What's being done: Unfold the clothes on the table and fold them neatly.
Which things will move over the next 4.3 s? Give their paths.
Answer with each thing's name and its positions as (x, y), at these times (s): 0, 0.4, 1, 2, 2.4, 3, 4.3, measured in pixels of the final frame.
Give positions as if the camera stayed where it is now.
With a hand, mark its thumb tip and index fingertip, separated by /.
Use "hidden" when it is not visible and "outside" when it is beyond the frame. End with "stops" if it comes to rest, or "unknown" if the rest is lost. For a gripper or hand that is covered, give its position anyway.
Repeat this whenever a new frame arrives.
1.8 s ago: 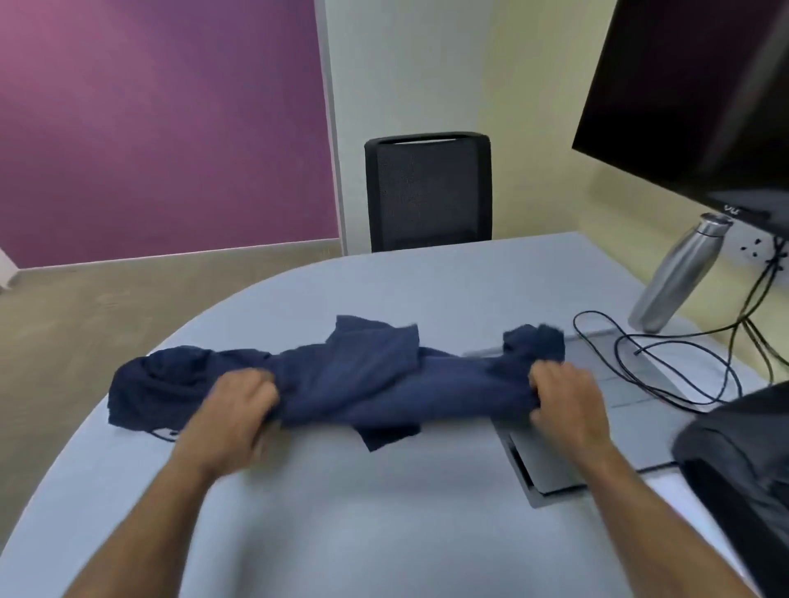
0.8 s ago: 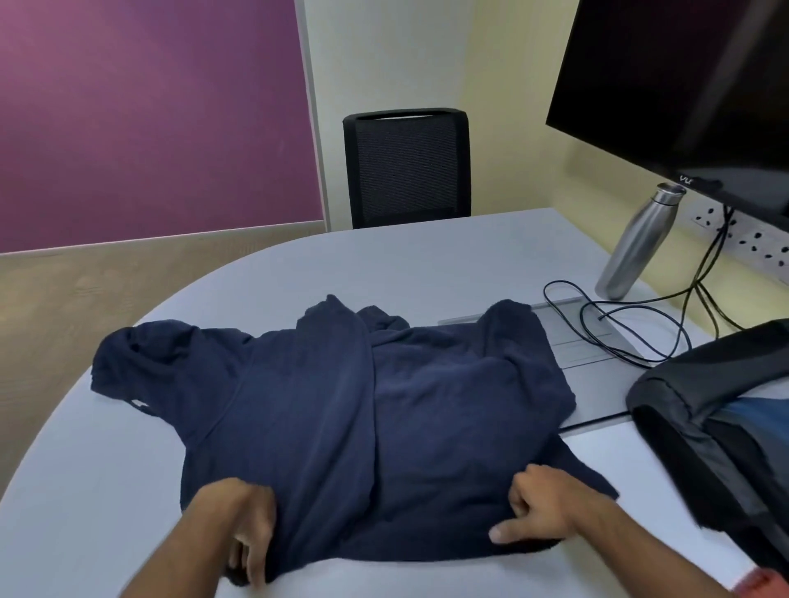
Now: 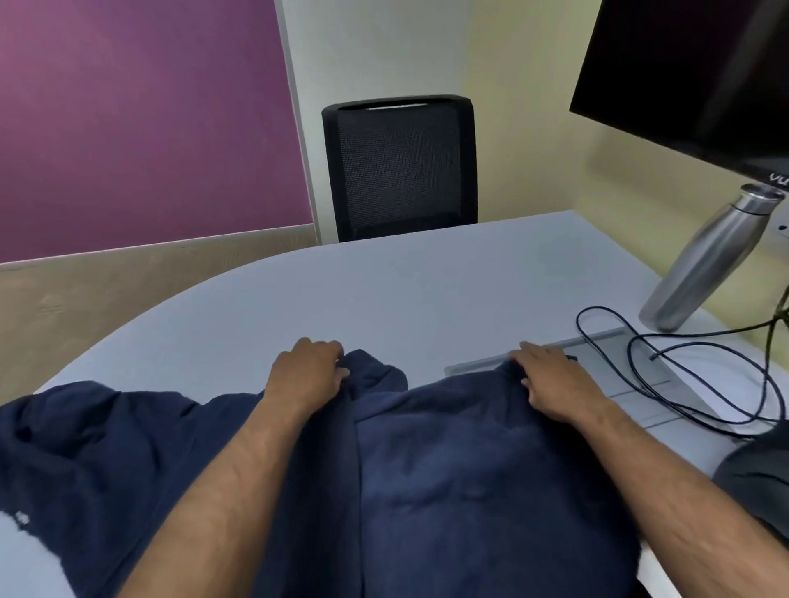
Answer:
navy blue hoodie: (364, 487) (382, 481) (374, 453) (349, 487) (329, 517) (336, 516) (315, 504)
left hand: (345, 362)/(340, 353) (356, 381)/(364, 368) (342, 354)/(313, 316) (301, 493)/(255, 478) (270, 594)/(288, 567) outside/(267, 580) (222, 478)/(210, 467)
right hand: (531, 381)/(515, 360) (530, 397)/(523, 388) (497, 378)/(509, 358) (388, 509)/(414, 478) outside outside/(439, 576) (451, 498)/(478, 474)

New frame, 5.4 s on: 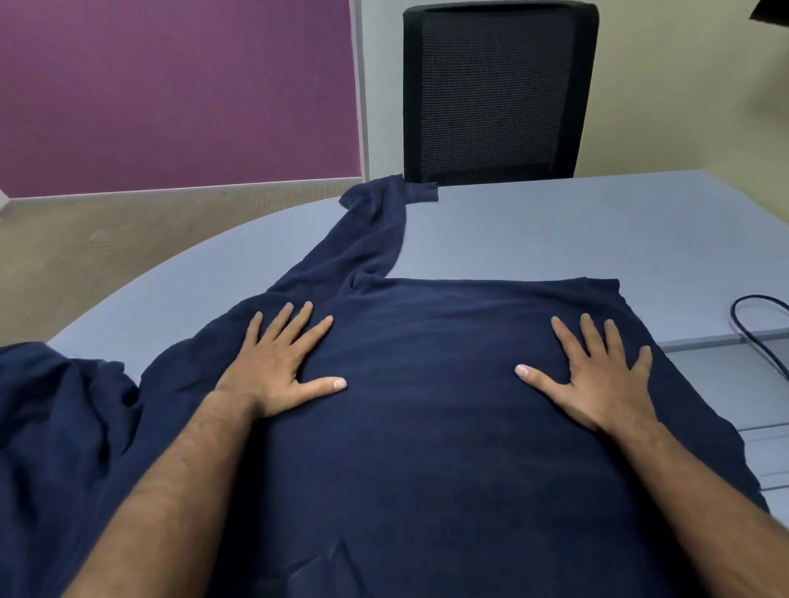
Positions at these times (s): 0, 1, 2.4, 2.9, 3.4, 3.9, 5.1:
navy blue hoodie: (401, 438) (413, 430) (378, 531) (347, 547) (344, 565) (348, 568) outside
left hand: (342, 379)/(332, 318) (336, 336)/(342, 298) (95, 596)/(67, 501) outside/(29, 521) outside/(37, 519) outside outside
right hand: (524, 368)/(560, 320) (542, 321)/(559, 295) outside/(693, 528) outside/(665, 532) outside/(671, 519) outside outside

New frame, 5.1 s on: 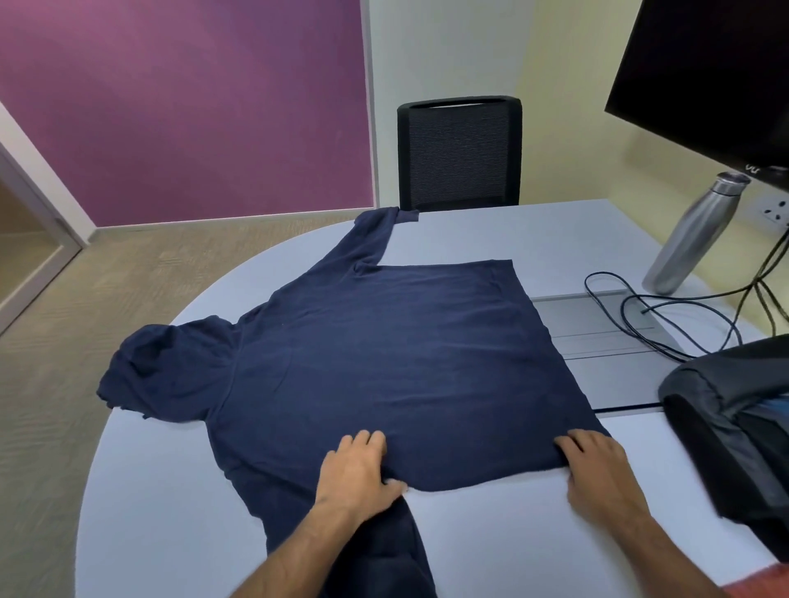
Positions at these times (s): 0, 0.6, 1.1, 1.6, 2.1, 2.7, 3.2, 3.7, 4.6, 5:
navy blue hoodie: (370, 370) (371, 350) (364, 328) (367, 329) (367, 332) (360, 339) (353, 340) (352, 340) (345, 330) (351, 324)
left hand: (402, 486)/(380, 467) (371, 388)/(375, 392) (365, 340)/(368, 343) (358, 344)/(362, 347) (361, 343)/(358, 348) (283, 420)/(270, 380) (241, 371)/(242, 380) (241, 391)/(253, 378) (375, 378)/(385, 355) (380, 374)/(379, 363)
right hand: (592, 507)/(568, 466) (590, 398)/(573, 387) (560, 348)/(544, 344) (538, 362)/(555, 344) (557, 353)/(553, 340) (496, 383)/(507, 366) (492, 384)/(505, 360) (483, 383)/(496, 368) (432, 447)/(435, 441) (469, 428)/(461, 426)

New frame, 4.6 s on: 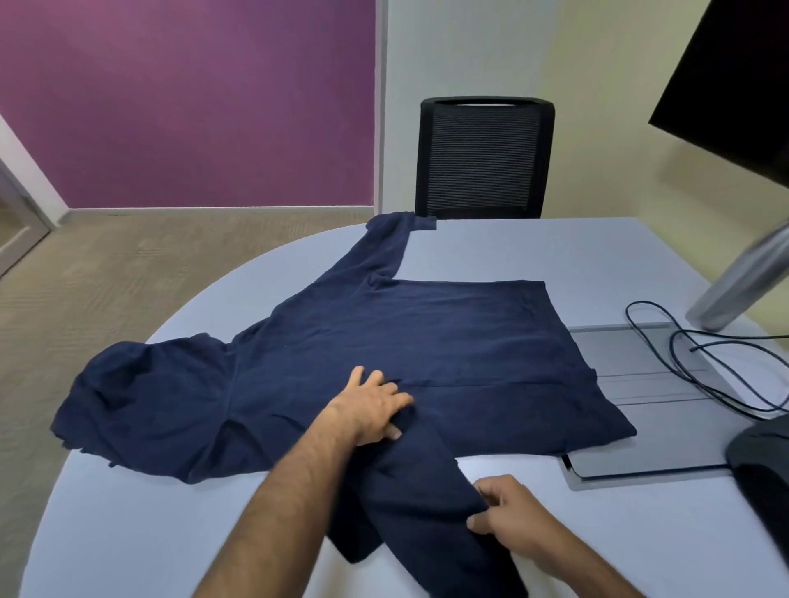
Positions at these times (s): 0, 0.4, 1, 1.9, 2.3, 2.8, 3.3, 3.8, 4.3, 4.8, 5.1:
navy blue hoodie: (370, 367) (376, 359) (379, 363) (373, 358) (371, 363) (372, 370) (372, 370) (372, 426) (378, 514) (387, 552) (388, 540)
left hand: (403, 425)/(411, 395) (408, 419)/(404, 404) (362, 323)/(366, 330) (375, 437)/(372, 420) (375, 396)/(371, 399) (348, 452)/(345, 397) (320, 431)/(303, 388) (311, 504)/(293, 448) outside/(286, 535) outside/(286, 585) (324, 553)/(303, 515)
right hand: (481, 527)/(484, 519) (524, 501)/(514, 499) (591, 376)/(583, 373) (457, 446)/(459, 422) (430, 472)/(422, 441) (478, 414)/(485, 383) (519, 429)/(541, 390) (538, 503)/(565, 451) outside/(602, 531) outside/(624, 574) (629, 545)/(636, 528)

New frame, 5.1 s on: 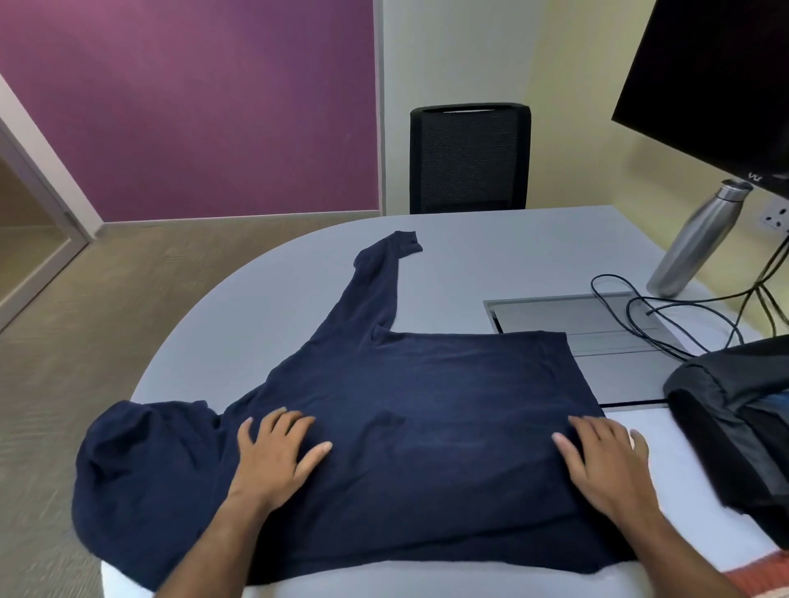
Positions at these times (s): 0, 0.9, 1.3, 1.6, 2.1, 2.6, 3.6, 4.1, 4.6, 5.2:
navy blue hoodie: (376, 444) (402, 416) (397, 429) (387, 452) (380, 473) (368, 461) (357, 455) (357, 464) (361, 470) (355, 442)
left hand: (326, 445)/(311, 429) (385, 341)/(385, 332) (367, 361)/(366, 359) (363, 401)/(363, 401) (369, 468)/(367, 468) (360, 394)/(355, 380) (343, 392)/(320, 433) (235, 413)/(261, 398) (239, 396)/(258, 378) (426, 402)/(402, 385)
right hand: (560, 441)/(574, 438) (551, 344)/(537, 332) (578, 371)/(567, 361) (601, 411)/(589, 397) (613, 482)/(605, 467) (530, 385)/(533, 388) (432, 361)/(419, 348) (429, 375)/(434, 360) (435, 376)/(446, 365) (448, 315)/(443, 298)

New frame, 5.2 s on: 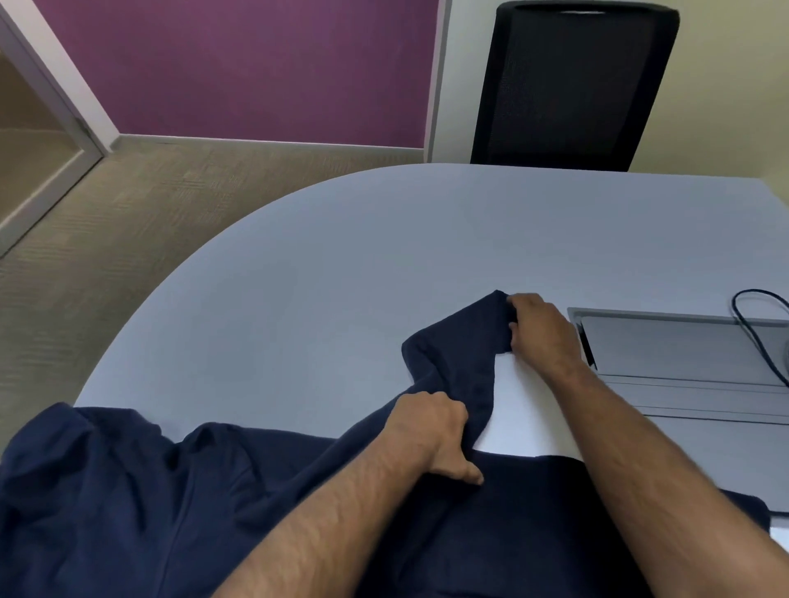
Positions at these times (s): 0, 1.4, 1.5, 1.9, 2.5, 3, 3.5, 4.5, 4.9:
navy blue hoodie: (370, 524) outside outside outside outside outside (343, 590) outside outside
left hand: (481, 475)/(446, 442) (418, 538)/(440, 513) (415, 576)/(439, 548) outside outside/(399, 526) (287, 586)/(261, 515) outside outside outside
right hand: (519, 328)/(514, 300) (653, 417)/(659, 388) (676, 465)/(691, 432) outside outside/(709, 591) (581, 565)/(593, 524) (172, 445)/(179, 416) (92, 454)/(79, 461) (367, 531)/(340, 533)

